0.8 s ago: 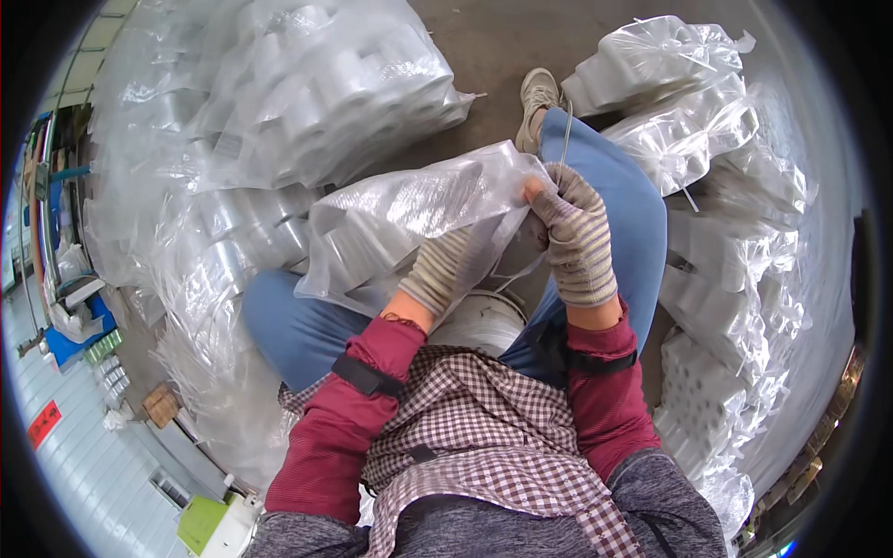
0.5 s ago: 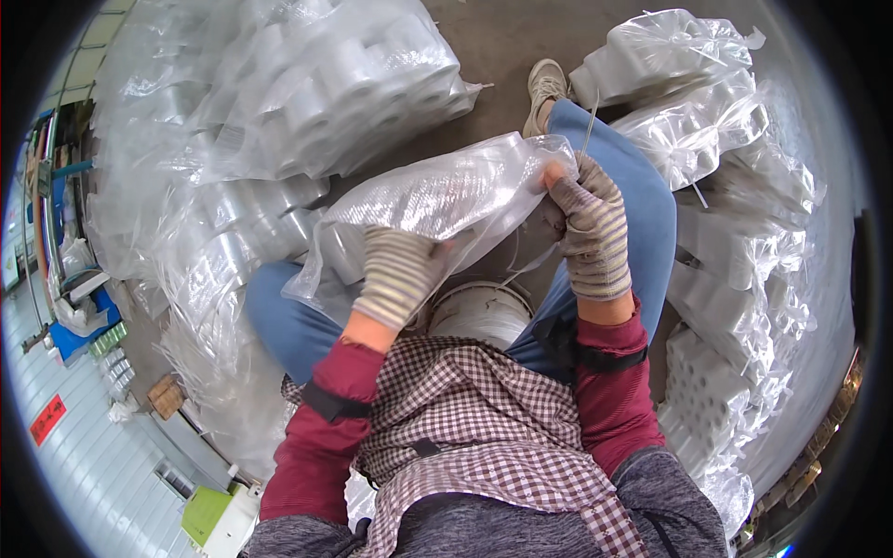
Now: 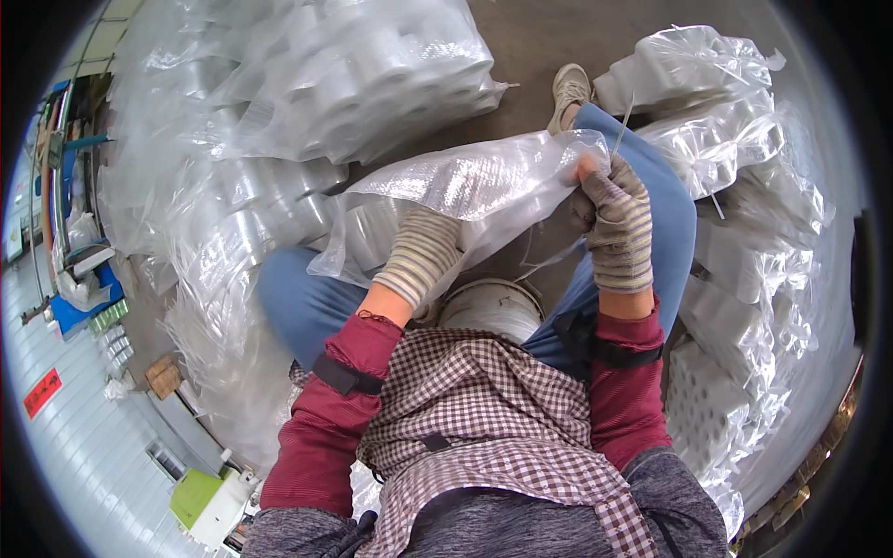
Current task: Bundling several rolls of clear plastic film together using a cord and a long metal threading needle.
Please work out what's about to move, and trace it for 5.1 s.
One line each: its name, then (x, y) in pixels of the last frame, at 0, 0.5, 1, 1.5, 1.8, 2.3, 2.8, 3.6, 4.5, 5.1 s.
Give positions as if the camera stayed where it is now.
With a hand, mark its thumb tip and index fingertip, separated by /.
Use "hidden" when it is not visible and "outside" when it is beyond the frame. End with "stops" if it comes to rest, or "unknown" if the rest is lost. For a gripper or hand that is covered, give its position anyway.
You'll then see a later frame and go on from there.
clear plastic bag of film rolls: (460, 202) (452, 208) (448, 204) (455, 208) (451, 213) (441, 221) (420, 217) (408, 220) (452, 221) (433, 217)
long metal threading needle: (619, 134) (615, 139) (617, 131) (615, 133) (608, 132) (596, 130) (619, 123) (639, 141) (608, 156) (594, 169)
thin white cord: (553, 258) (547, 260) (538, 258) (541, 259) (535, 261) (530, 262) (526, 260) (538, 268) (568, 287) (592, 294)
left hand: (464, 232)/(457, 192) (390, 255)/(383, 225) (413, 260)/(401, 210) (412, 233)/(398, 210) (402, 243)/(393, 215) (385, 252)/(378, 235) (313, 266)/(300, 224) (276, 267)/(281, 255) (470, 229)/(484, 201) (522, 215)/(530, 184)
right hand: (586, 158)/(579, 171) (584, 159)/(578, 172) (584, 150)/(575, 164) (582, 153)/(574, 167) (576, 153)/(569, 170) (564, 155)/(558, 172) (582, 145)/(572, 159) (612, 166)/(598, 182) (602, 200)/(599, 191) (568, 189)/(572, 212)

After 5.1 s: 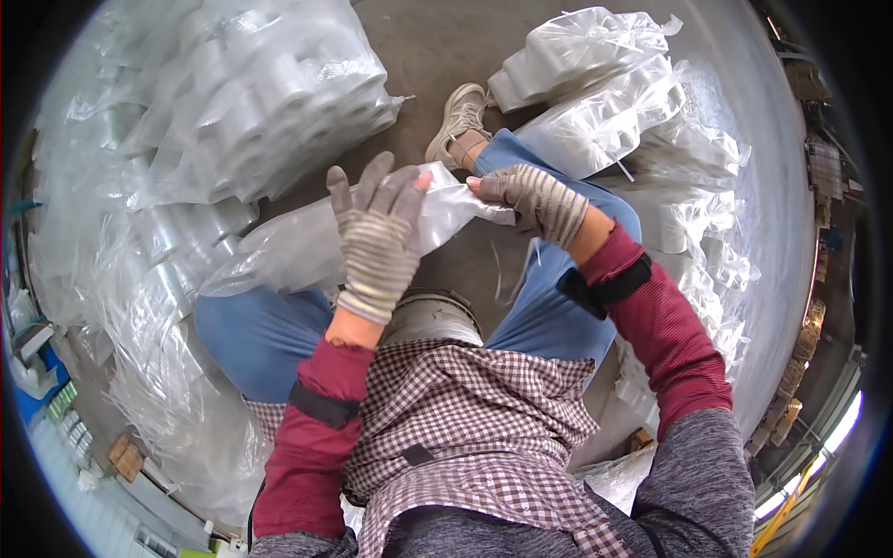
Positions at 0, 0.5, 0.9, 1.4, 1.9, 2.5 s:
clear plastic bag of film rolls: (342, 237) (337, 235) (340, 231) (343, 225) (333, 226) (327, 226)
long metal threading needle: (491, 159) (481, 171) (473, 181) (429, 233) (391, 180) hidden
thin white cord: (513, 279) (478, 291) (449, 301) hidden hidden (448, 255)
right hand: (469, 184)/(477, 205) (465, 219)/(466, 199) (455, 197)/(438, 221) (431, 250)/(428, 260) (442, 235)/(449, 228) (416, 145)/(411, 153)

